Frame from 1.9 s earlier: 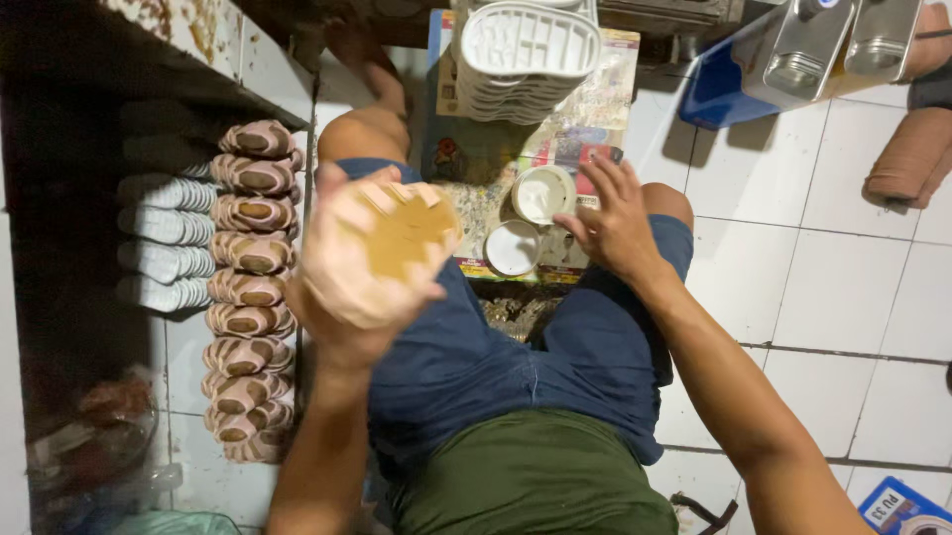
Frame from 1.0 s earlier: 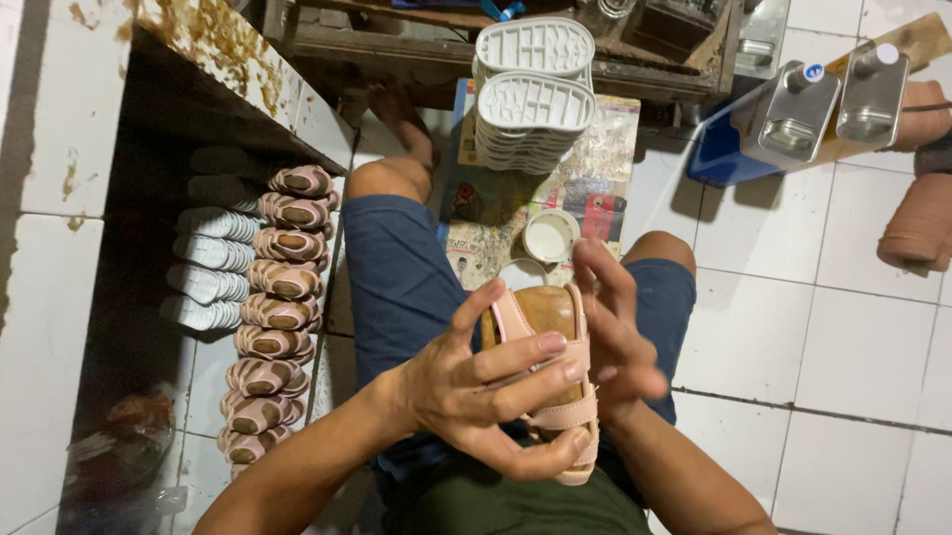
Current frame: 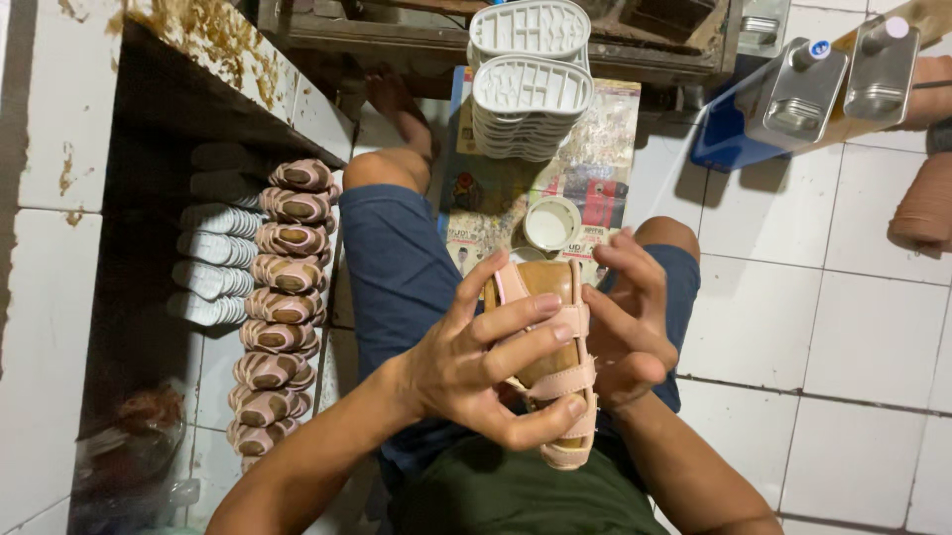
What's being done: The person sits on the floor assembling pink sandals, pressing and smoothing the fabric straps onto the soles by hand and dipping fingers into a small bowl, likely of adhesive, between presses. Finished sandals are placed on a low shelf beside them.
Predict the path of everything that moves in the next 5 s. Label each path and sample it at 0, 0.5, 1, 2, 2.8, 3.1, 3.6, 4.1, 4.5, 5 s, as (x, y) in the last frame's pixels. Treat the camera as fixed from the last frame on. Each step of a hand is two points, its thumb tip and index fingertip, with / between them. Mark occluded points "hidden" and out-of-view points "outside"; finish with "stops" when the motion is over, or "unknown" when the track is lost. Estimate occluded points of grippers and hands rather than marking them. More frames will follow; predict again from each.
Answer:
pink strappy sandal with tan sole: (547, 360) (600, 333) (646, 300) (759, 267) (752, 172) (729, 125) (893, 103) outside outside outside
left hand: (568, 385)/(575, 411) (621, 374)/(642, 389) (671, 335)/(696, 342) (766, 308)/(823, 278) (752, 227)/(794, 116) (744, 200)/(722, 52) (863, 162)/outside outside outside outside
right hand: (660, 387)/(582, 297) (750, 410)/(657, 315) (818, 428)/(718, 305) outside/(810, 283) (765, 198)/(730, 172) (646, 177)/(660, 123) outside/(926, 122) outside outside outside

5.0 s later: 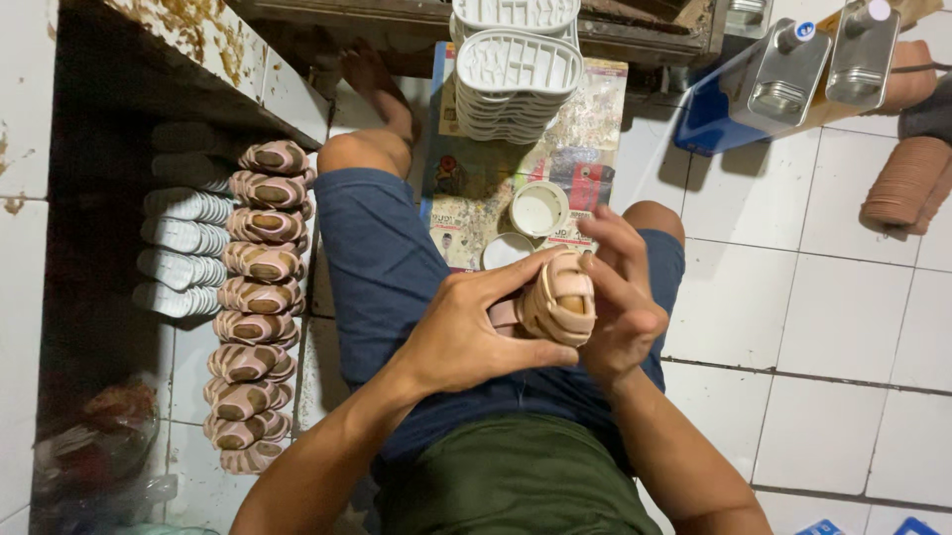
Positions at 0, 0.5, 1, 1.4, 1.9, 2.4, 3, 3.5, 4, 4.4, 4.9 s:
pink strappy sandal with tan sole: (556, 300) (556, 324) (564, 334) (574, 327) (580, 306) (504, 251) (557, 261) (587, 297) (584, 280) (585, 270) (592, 284)
left hand: (563, 364)/(561, 248) (568, 353)/(579, 286) (578, 338)/(589, 304) (582, 313)/(596, 297) (586, 283)/(599, 272) (496, 228)/(520, 216) (550, 243)/(565, 199) (591, 278)/(601, 234) (591, 254)/(599, 219) (587, 238)/(599, 220) (591, 240)/(617, 251)
right hand: (640, 345)/(580, 270) (637, 342)/(583, 270) (648, 354)/(602, 269) (670, 356)/(611, 274) (694, 371)/(615, 291) (564, 216)/(564, 204) (665, 261)/(590, 195) (684, 333)/(611, 250) (708, 385)/(624, 302) (689, 408)/(629, 313) (702, 428)/(633, 334)

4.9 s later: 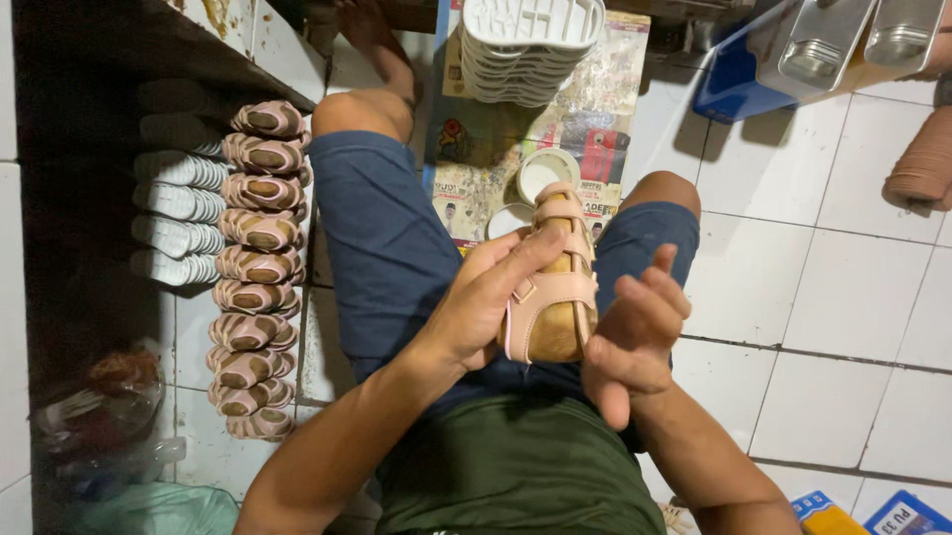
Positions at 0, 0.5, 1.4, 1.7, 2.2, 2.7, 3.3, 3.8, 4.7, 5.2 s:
pink strappy sandal with tan sole: (553, 276) (573, 300) (608, 313) (613, 322) (622, 335) (634, 341) (685, 329) (688, 342) (475, 247) (563, 256)
left hand: (552, 235)/(582, 244) (566, 247)/(606, 256) (621, 312)/(616, 229) (623, 323)/(620, 227) (647, 362)/(635, 219) (662, 401)/(647, 216) (677, 433)/(705, 221) (641, 404)/(722, 272) (377, 173)/(496, 177) (489, 164)/(579, 182)
right hand: (641, 415)/(585, 326) (650, 434)/(595, 339) (713, 451)/(648, 329) (727, 435)/(650, 314) (756, 428)/(673, 299) (797, 452)/(709, 313) (858, 484)/(752, 330) (840, 504)/(738, 360) (550, 198)/(564, 157) (651, 250)/(580, 212)

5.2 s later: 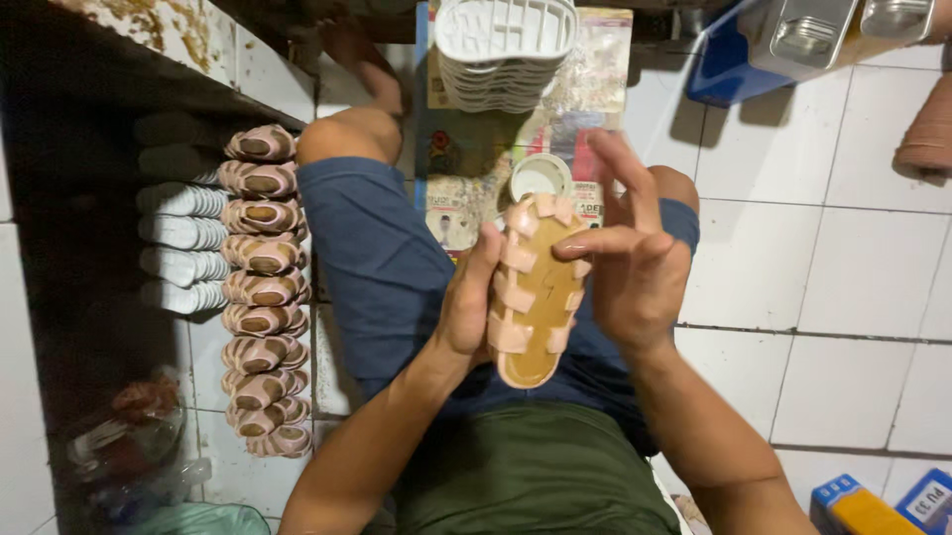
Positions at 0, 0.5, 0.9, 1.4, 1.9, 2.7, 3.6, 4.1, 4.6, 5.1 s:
pink strappy sandal with tan sole: (537, 291) (523, 316) (530, 340) (510, 335) (541, 416) (585, 404) (401, 392) outside outside outside
left hand: (468, 221)/(548, 226) (478, 249)/(537, 255) (472, 258)/(534, 265) (464, 277)/(517, 266) (537, 399)/(555, 315) (577, 425)/(566, 336) (298, 309)/(410, 242) outside/(20, 502) outside/(42, 473) outside
right hand: (597, 295)/(545, 259) (559, 426)/(533, 291) (559, 433)/(530, 285) (583, 447)/(522, 356) (631, 463)/(573, 349) (692, 465)/(616, 378) (510, 522)/(535, 335) outside outside outside

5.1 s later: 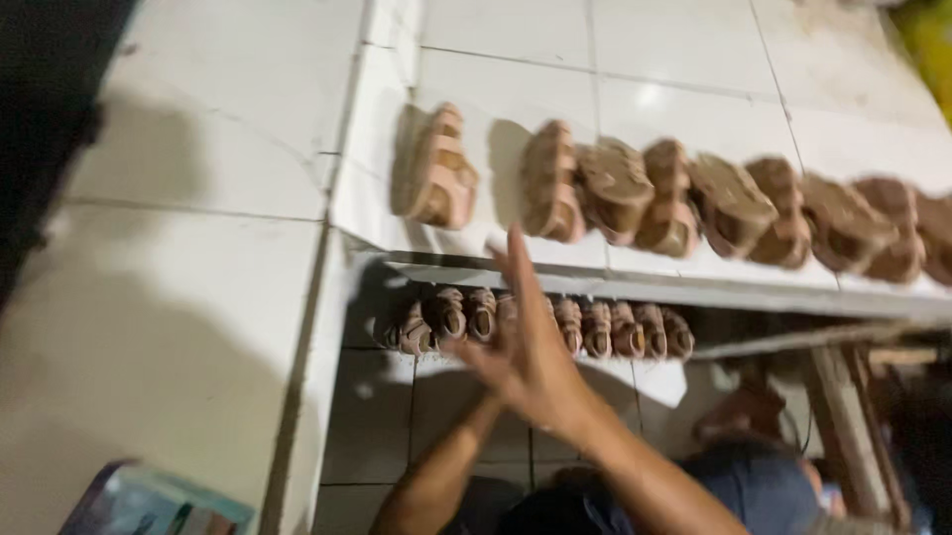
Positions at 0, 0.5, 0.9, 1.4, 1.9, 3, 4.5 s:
pink strappy sandal with tan sole: (448, 315) (420, 317) (564, 314) outside outside outside outside
left hand: (540, 315)/(544, 316) (478, 309)/(481, 305) (671, 366)/(667, 357) outside outside outside outside
right hand: (454, 352)/(521, 238) outside outside outside outside outside outside

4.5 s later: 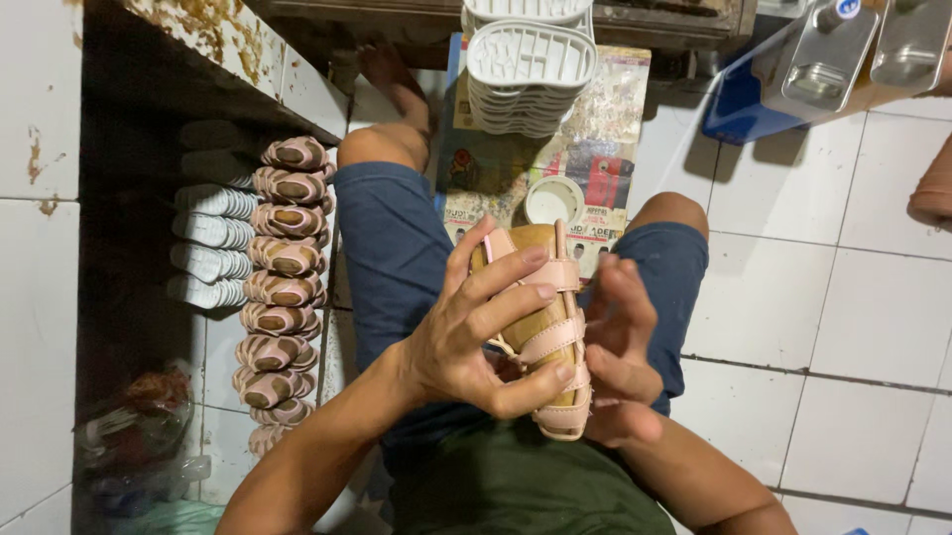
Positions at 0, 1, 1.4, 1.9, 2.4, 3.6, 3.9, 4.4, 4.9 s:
pink strappy sandal with tan sole: (541, 327) (546, 290) (519, 273) (473, 259) (554, 291) (569, 341) (574, 352) (579, 342) (574, 323)
left hand: (560, 355)/(565, 376) (559, 314)/(568, 312) (532, 304)/(524, 274) (501, 290)/(458, 235) (565, 315)/(556, 254) (584, 386)/(592, 299) (587, 371)/(594, 315) (586, 321)/(597, 299) (570, 288)/(589, 292)
right hand: (673, 411)/(585, 340) (649, 387)/(585, 302) (593, 268)/(581, 236) (555, 235)/(574, 231) (670, 372)/(584, 290) (661, 395)/(610, 318) (671, 378)/(612, 292) (671, 382)/(611, 300) (660, 402)/(600, 330)

